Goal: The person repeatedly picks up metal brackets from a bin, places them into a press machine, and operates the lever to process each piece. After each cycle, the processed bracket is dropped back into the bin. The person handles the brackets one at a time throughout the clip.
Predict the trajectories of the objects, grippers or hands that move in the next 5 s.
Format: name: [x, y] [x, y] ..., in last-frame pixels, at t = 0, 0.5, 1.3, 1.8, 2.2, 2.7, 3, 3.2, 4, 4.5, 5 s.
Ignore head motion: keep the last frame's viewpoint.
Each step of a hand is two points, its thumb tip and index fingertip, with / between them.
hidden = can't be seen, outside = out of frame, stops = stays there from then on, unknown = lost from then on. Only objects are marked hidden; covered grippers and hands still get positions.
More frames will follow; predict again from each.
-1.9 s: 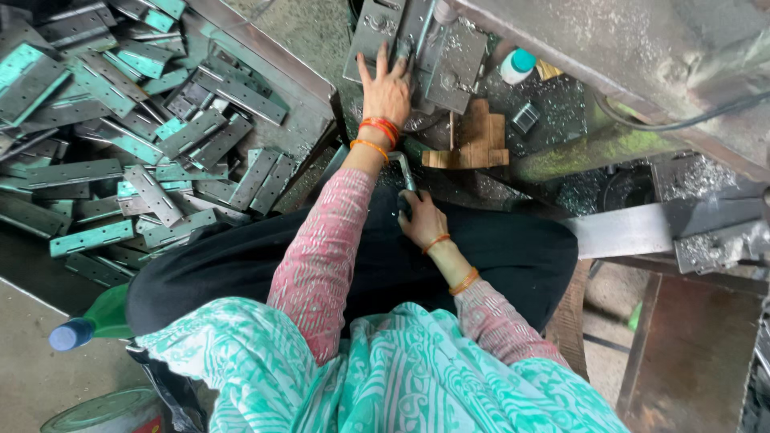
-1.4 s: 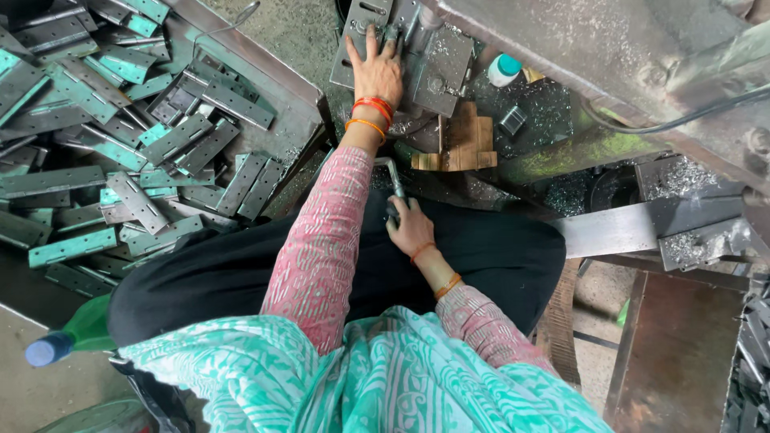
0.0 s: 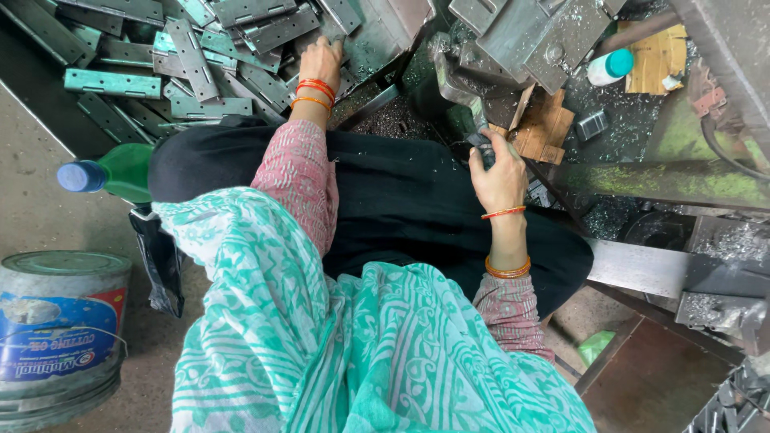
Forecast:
bent metal press lever with black grip: [479, 118] [477, 117] [513, 86] [521, 113] [498, 124] [498, 126] [488, 126] [482, 128] [479, 130] [476, 130] [473, 143]
steel hinge bracket: hidden hidden hidden outside outside [541, 19] [531, 30] [532, 29] [533, 27] [531, 26] [546, 22]
left hand: [328, 61]/[336, 44] [321, 58]/[318, 25] [334, 13]/outside [330, 11]/outside [420, 7]/outside [494, 68]/[513, 27] [476, 77]/[505, 47] [478, 67]/[502, 48] [483, 61]/[499, 50] [482, 61]/[498, 48] [493, 61]/[511, 44]
right hand: [473, 149]/[485, 128] [472, 149]/[481, 130] [494, 129]/[510, 104] [497, 153]/[513, 131] [478, 161]/[492, 139] [473, 165]/[491, 140] [461, 167]/[483, 140] [457, 170]/[474, 149] [455, 172]/[470, 154] [453, 169]/[465, 152] [447, 183]/[458, 166]

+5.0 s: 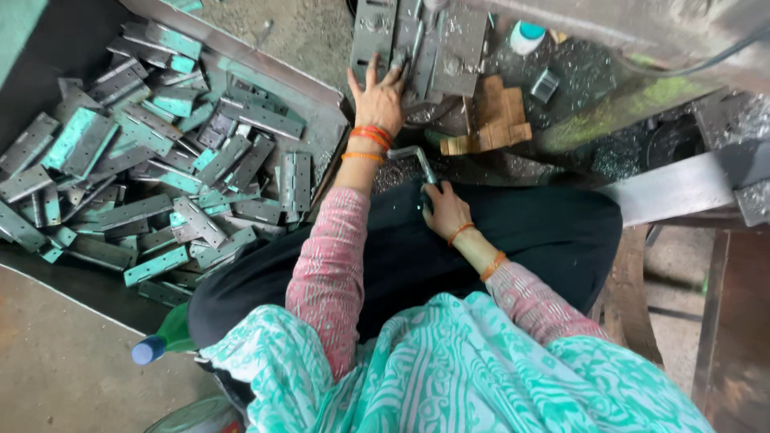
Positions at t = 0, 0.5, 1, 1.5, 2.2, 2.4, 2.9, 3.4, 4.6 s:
bent metal press lever with black grip: [425, 166] [419, 174] [414, 157] [416, 158] [417, 162] [414, 153] [417, 160] [420, 171] [419, 157]
steel hinge bracket: [416, 51] [409, 43] [411, 42] [412, 37] [414, 30] [410, 28] [410, 22] [417, 22] hidden
left hand: [396, 101]/[403, 80] [394, 86]/[398, 65] [399, 72]/[402, 54] [396, 76]/[402, 57] [396, 78]/[402, 52] [397, 66]/[400, 44] [399, 63]/[401, 42] [405, 61]/[407, 43] [382, 125]/[383, 101]
right hand: [424, 209]/[424, 190] [418, 215]/[418, 193] [416, 199]/[420, 178] [418, 198]/[419, 178] [418, 205]/[417, 183] [417, 194]/[419, 176] [419, 202]/[419, 179] [419, 215]/[418, 197] [413, 181]/[421, 165]

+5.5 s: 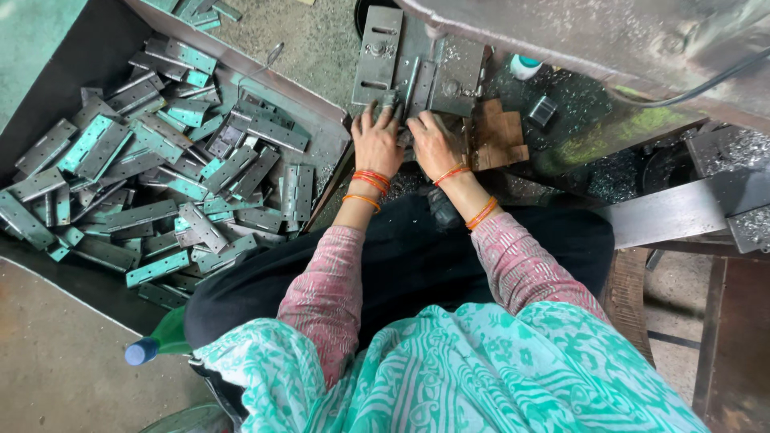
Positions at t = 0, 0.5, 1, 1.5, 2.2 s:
bent metal press lever with black grip: [436, 192] [425, 191] [421, 175] [422, 169] [421, 177]
steel hinge bracket: [411, 87] [416, 89] [413, 76] [422, 62] [420, 62]
left hand: [399, 142]/[396, 112] [398, 136]/[405, 108] [400, 112]/[402, 95] [407, 98]/[409, 82] [406, 101]/[406, 87]
right hand: [416, 138]/[410, 127] [424, 231]/[425, 209] [423, 218]/[427, 195] [423, 210]/[428, 189] [421, 218]/[426, 197]

